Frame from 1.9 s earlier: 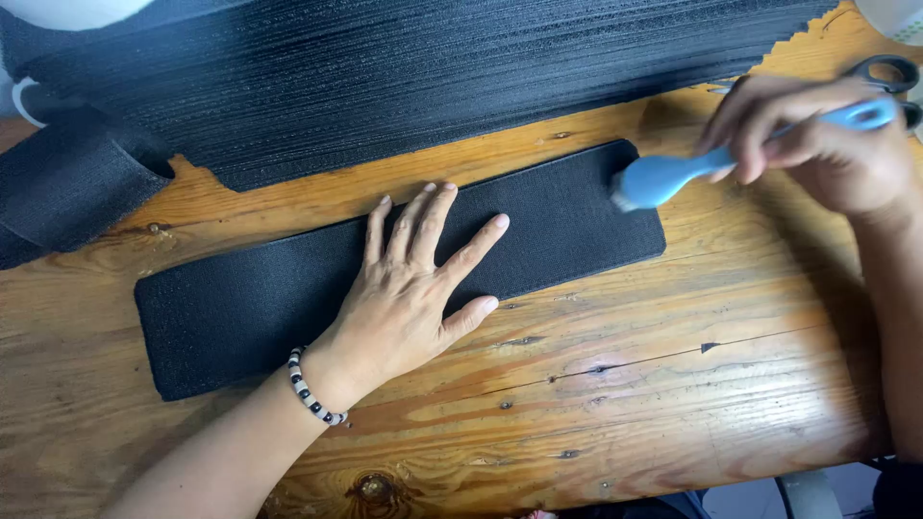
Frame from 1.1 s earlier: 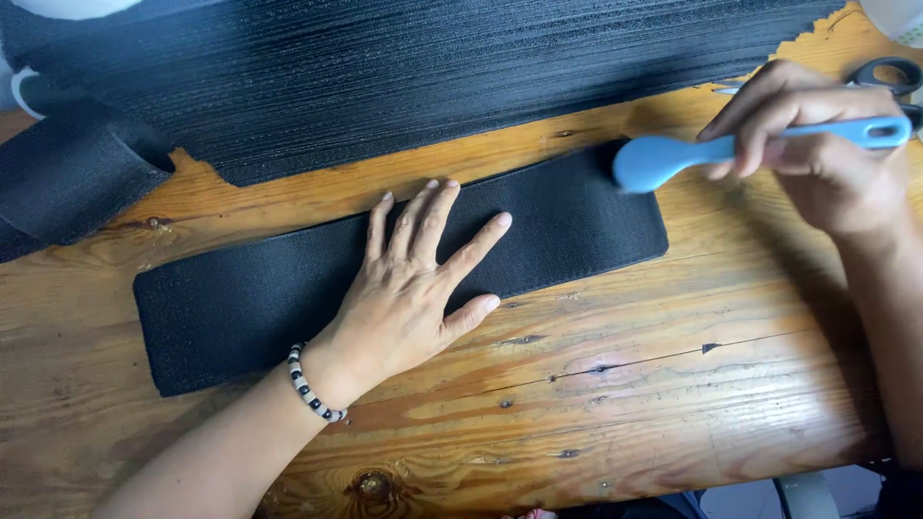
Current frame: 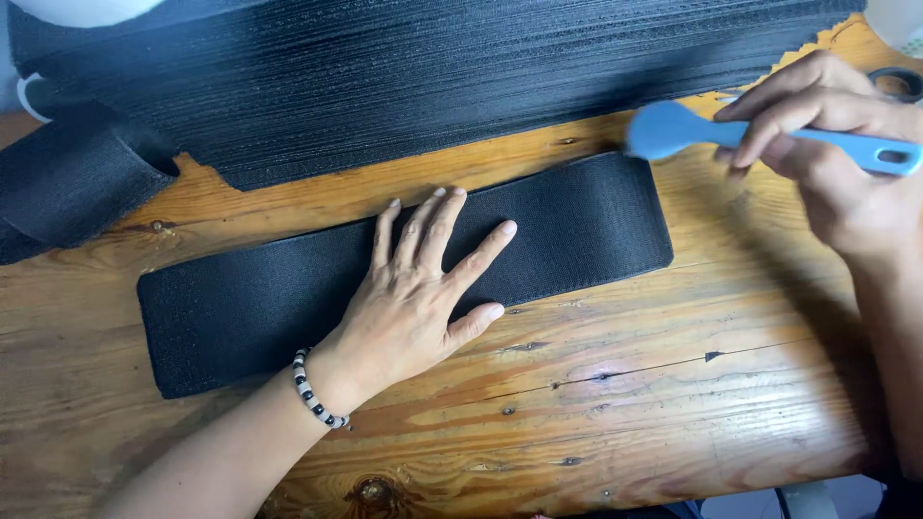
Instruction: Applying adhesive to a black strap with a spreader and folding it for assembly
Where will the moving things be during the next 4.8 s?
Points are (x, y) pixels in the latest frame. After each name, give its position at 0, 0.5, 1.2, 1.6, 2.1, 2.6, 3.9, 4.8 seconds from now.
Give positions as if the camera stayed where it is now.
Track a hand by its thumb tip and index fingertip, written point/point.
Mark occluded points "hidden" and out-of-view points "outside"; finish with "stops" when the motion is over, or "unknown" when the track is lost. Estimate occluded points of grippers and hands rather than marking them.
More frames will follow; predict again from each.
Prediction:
light blue brush: (764, 138) (720, 168) (673, 203) (657, 242) (700, 204) (712, 197) (669, 193) (603, 239)
plain black strap: (407, 272) (407, 272) (407, 272) (407, 272) (407, 272) (407, 272) (463, 258) (466, 257)
left hand: (500, 310)/(511, 227) (501, 310)/(512, 227) (501, 312)/(512, 228) (499, 312)/(512, 228) (499, 312)/(513, 229) (500, 309)/(514, 228) (480, 298)/(464, 205) (482, 302)/(465, 208)
right hand: (756, 138)/(740, 152) (708, 174)/(693, 193) (686, 214)/(665, 241) (665, 254)/(663, 274) (715, 212)/(706, 235) (721, 210)/(709, 228) (673, 219)/(640, 217) (625, 243)/(584, 264)

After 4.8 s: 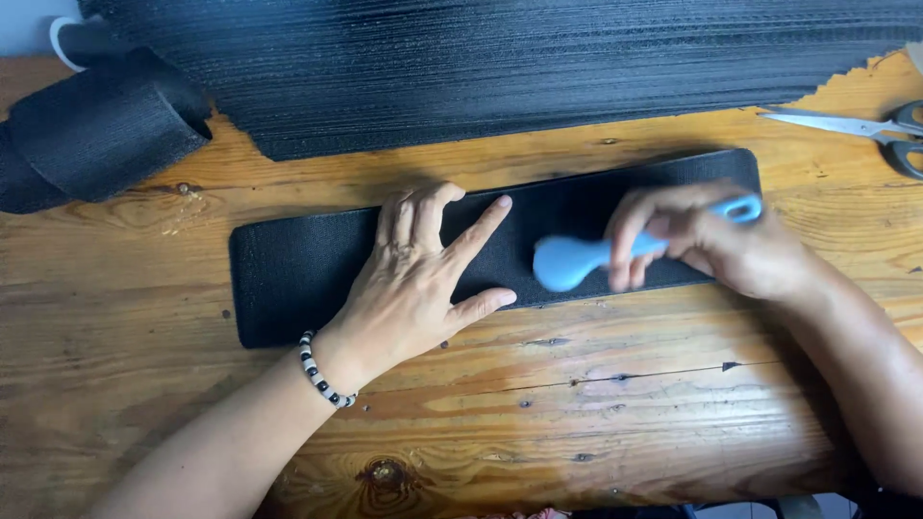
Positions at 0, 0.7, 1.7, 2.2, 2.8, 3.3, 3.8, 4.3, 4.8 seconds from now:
light blue brush: (642, 242) (636, 210) (611, 274) (597, 234) (650, 215) (579, 253) (516, 254) (461, 220) (585, 191)
plain black strap: (498, 248) (517, 255) (554, 247) (584, 261) (632, 223) stops
left hand: (511, 295)/(505, 199) (528, 305)/(519, 203) (510, 320)/(504, 205) (540, 342)/(515, 190) (443, 298)/(432, 182) (437, 276)/(431, 185) (442, 300)/(414, 137) (440, 297)/(402, 120) (434, 291)/(430, 171)
right hand: (664, 247)/(619, 265) (686, 208)/(631, 232) (620, 266)/(597, 304) (652, 249)/(576, 248) (690, 209)/(638, 238) (617, 245)/(566, 267) (519, 244)/(494, 277) (466, 216)/(430, 229) (607, 171)/(553, 200)

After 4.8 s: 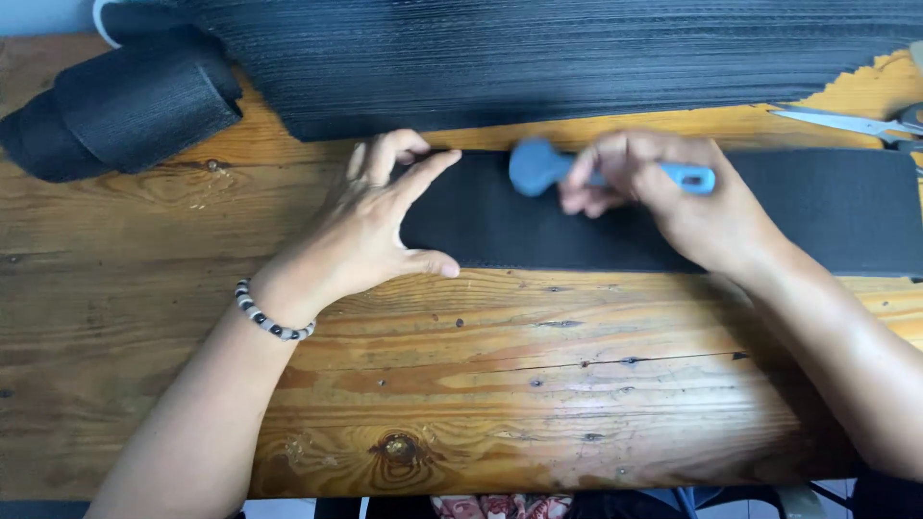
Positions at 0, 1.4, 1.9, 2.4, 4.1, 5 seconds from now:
light blue brush: (606, 172) (864, 151) outside hidden hidden outside
plain black strap: (646, 211) (527, 212) (523, 216) (526, 218) (563, 212) (544, 199)
left hand: (451, 274)/(453, 155) (326, 288)/(327, 177) (330, 289)/(327, 176) (330, 292)/(328, 173) (279, 269)/(263, 248) (284, 238)/(287, 199)
right hand: (629, 150)/(573, 183) (892, 144)/(866, 172) (909, 155)/(922, 175) (804, 185)/(834, 122) (819, 218)/(818, 216) (768, 201)/(781, 187)

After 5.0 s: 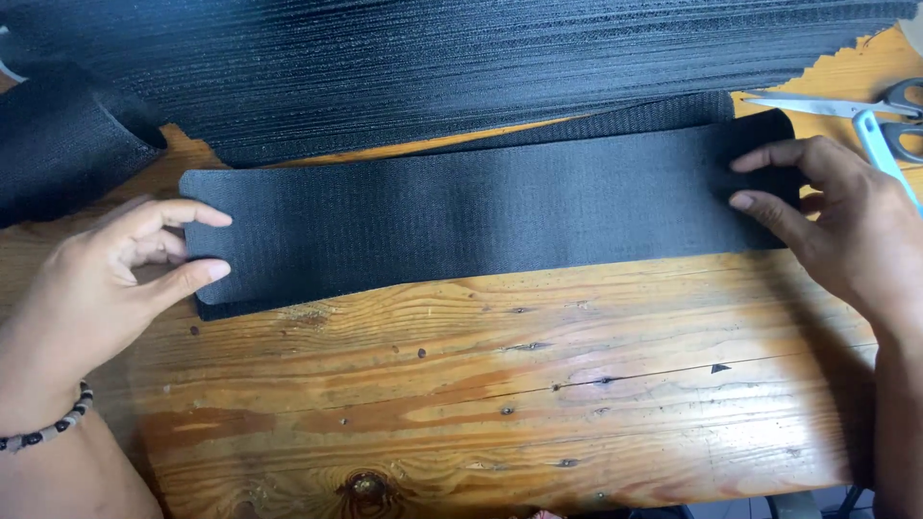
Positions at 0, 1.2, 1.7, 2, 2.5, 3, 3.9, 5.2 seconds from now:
light blue brush: (883, 156) (883, 156) (883, 156) (883, 156) (883, 156) (883, 156) (922, 169) (773, 196)
plain black strap: (498, 211) (477, 211) (475, 219) (478, 225) (509, 236) (501, 232) (495, 225) (492, 226)
left hand: (221, 273)/(220, 230) (210, 279)/(216, 200) (280, 279)/(299, 226) (363, 280)/(378, 214) (633, 329)/(647, 227) (627, 306)/(648, 230) (617, 302)/(641, 231) (593, 284)/(624, 225)
right hand: (740, 196)/(753, 179) (728, 188)/(727, 131) (710, 202)/(715, 131) (696, 209)/(697, 137) (656, 237)/(661, 155) (674, 243)/(671, 162) outside (806, 170)/(779, 174)

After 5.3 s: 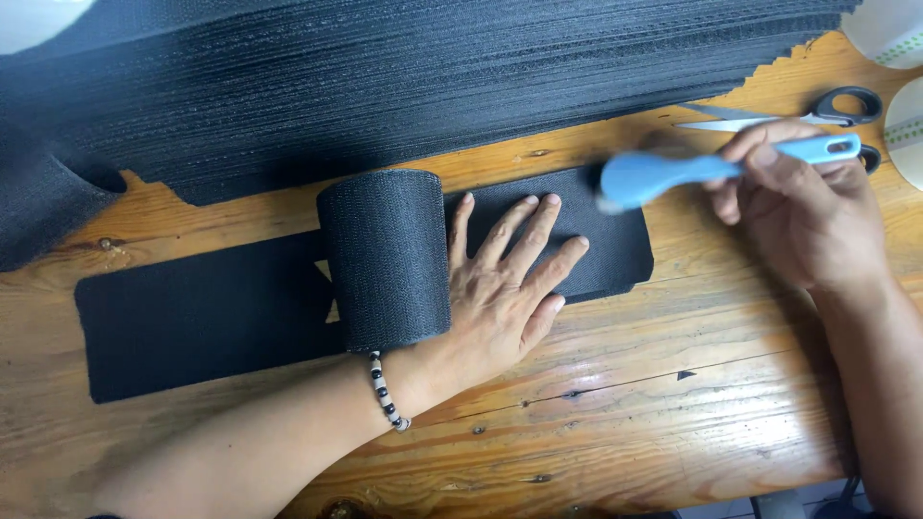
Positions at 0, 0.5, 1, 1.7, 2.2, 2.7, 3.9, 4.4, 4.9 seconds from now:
light blue brush: (721, 166) (712, 158) (692, 190) (710, 160) (679, 209) (668, 222) (515, 387) (595, 208) (600, 226)
plain black strap: (459, 251) (455, 250) (453, 251) (425, 270) (412, 267) (411, 268) (415, 270) (424, 269) (450, 263)
black strap with gold logo: (327, 288) (327, 288) (327, 288) (327, 288) (239, 316) (241, 317) (259, 319) (205, 383) (236, 356)
left hand: (560, 301)/(584, 243) (559, 302)/(587, 244) (562, 298)/(590, 243) (471, 327)/(502, 270) (474, 325)/(503, 270) (474, 323)/(502, 269) (481, 328)/(508, 274) (454, 340)/(472, 270) (476, 335)/(485, 268)
right hand: (757, 156)/(732, 158) (744, 154)/(722, 157) (713, 175)/(691, 179) (733, 152)/(712, 156) (686, 216)/(672, 210) (689, 227)/(661, 205) (571, 428)/(535, 405) (626, 235)/(618, 206) (641, 245)/(614, 214)

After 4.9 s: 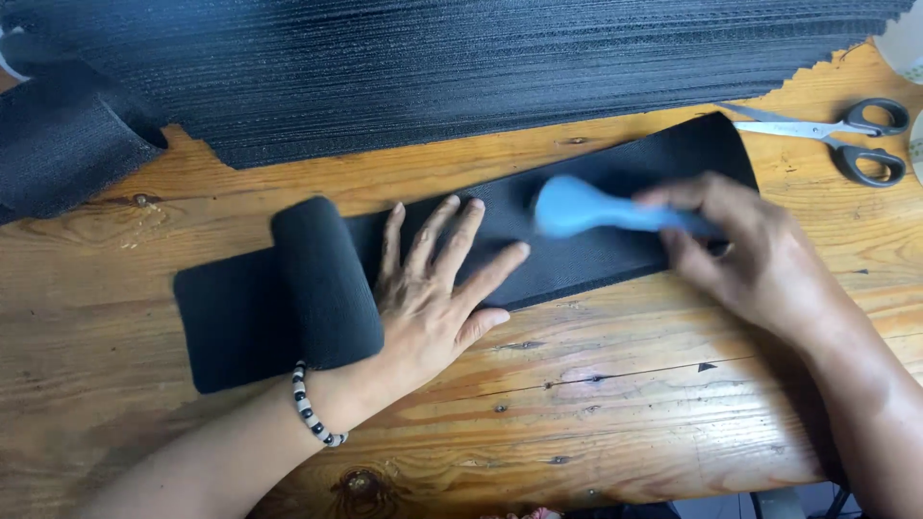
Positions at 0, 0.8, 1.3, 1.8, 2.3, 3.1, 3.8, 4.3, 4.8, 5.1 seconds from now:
light blue brush: (635, 215) (634, 187) (654, 181) (605, 228) (525, 183) (500, 238) (382, 256) (365, 217) (494, 193) (626, 168)
plain black strap: (483, 242) (517, 247) (539, 218) (545, 217) (553, 215) (556, 215) (504, 219) (490, 227) (543, 216) (544, 215)
black strap with gold logo: (274, 314) (280, 293) (539, 282) (540, 282) (559, 271) (708, 196) (621, 205) (572, 211) (712, 202) (560, 271)
left hand: (503, 315)/(519, 249) (503, 317)/(519, 247) (418, 292)/(439, 212) (433, 295)/(450, 212) (457, 296)/(424, 203) (390, 306)/(345, 193) (377, 319)/(300, 171) (379, 324)/(277, 156) (361, 316)/(352, 216) (341, 320)/(336, 213)
right hand: (674, 235)/(651, 203) (647, 212)/(643, 180) (667, 212)/(662, 180) (625, 243)/(615, 217) (550, 193)/(546, 169) (535, 200)/(526, 171) (398, 265)/(390, 250) (399, 239)/(379, 210) (552, 213)/(532, 183) (645, 199)/(637, 165)

